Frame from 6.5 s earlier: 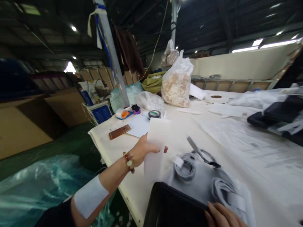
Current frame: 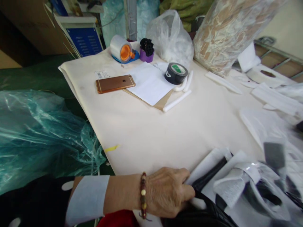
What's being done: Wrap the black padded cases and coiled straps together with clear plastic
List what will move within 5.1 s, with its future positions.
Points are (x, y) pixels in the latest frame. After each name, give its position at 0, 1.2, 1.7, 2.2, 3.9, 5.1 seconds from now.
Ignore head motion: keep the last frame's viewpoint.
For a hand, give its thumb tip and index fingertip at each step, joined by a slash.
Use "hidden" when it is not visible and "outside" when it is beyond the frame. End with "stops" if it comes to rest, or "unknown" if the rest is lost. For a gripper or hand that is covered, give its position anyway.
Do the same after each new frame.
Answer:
white foam wrapping sheet: (205, 173) (207, 169) (210, 171) (207, 170) (198, 186) (198, 186)
black padded case: (208, 214) outside outside outside outside hidden
coiled grey straps: (260, 189) (260, 189) (260, 189) (260, 189) (260, 189) (245, 220)
left hand: (186, 203)/(182, 201) (205, 203)/(190, 199) (226, 226)/(200, 209) (213, 219)/(209, 190) outside outside

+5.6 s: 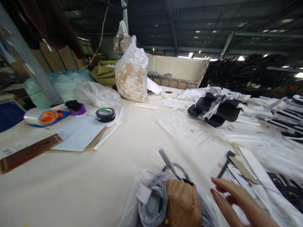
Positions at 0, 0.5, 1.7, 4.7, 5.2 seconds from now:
coiled grey straps: (170, 197) (166, 188) (167, 185) (174, 196) (168, 192)
left hand: (189, 187)/(195, 200) (190, 189)/(195, 199) (191, 189)/(195, 182) (182, 183)/(187, 182) (179, 177)/(179, 179)
right hand: (205, 185)/(201, 172) (182, 161)/(183, 165) (184, 156)/(185, 158) unknown

